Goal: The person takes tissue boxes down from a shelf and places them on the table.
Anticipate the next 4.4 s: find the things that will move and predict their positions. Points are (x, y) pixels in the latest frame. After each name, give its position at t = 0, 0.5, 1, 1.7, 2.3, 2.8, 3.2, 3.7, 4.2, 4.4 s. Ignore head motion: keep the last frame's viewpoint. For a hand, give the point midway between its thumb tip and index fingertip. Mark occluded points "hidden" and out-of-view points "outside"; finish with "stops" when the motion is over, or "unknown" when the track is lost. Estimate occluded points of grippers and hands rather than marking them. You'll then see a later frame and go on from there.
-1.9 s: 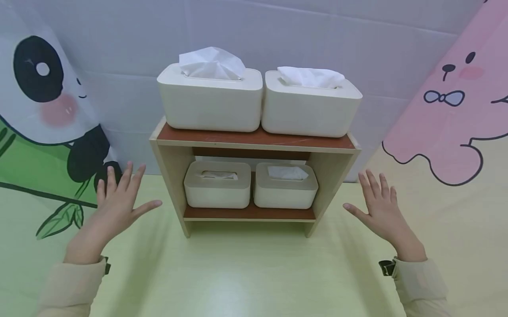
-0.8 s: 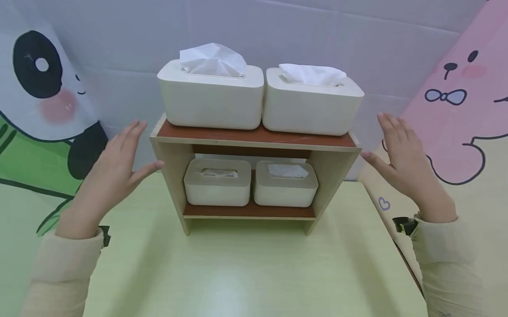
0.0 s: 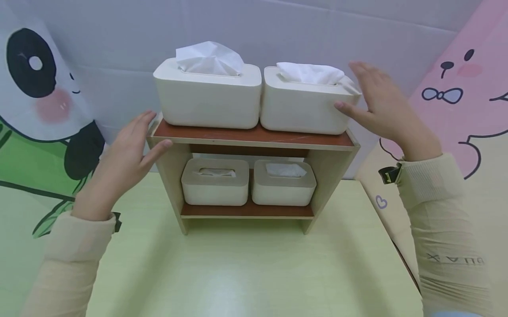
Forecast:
cream tissue box: (309, 100) (309, 100) (307, 100) (307, 101) (307, 100) (308, 100) (308, 101) (309, 99) (312, 95) (319, 93)
right hand: (336, 84) (326, 80) (321, 82) (314, 84) (312, 90) (312, 92) (312, 92) (312, 92) (317, 86) (323, 86)

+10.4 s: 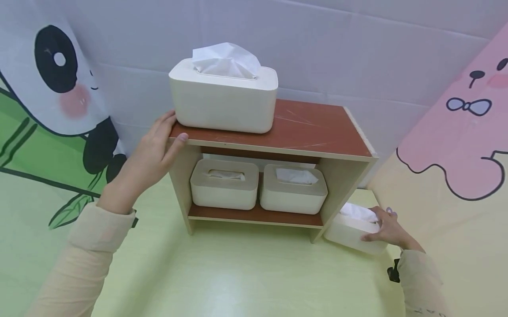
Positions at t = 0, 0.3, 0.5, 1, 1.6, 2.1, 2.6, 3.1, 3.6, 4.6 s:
right hand: (355, 224) (354, 225) (354, 225) (353, 225) (353, 224) (359, 221) (362, 220) (362, 220) (367, 212) (385, 172)

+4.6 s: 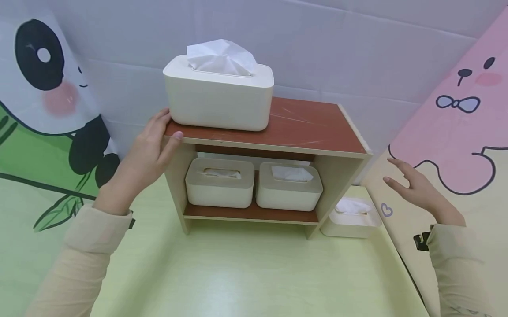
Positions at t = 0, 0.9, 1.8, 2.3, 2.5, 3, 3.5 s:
right hand: (379, 169) (381, 135) (325, 120) (299, 112) (289, 107) (271, 92) unknown

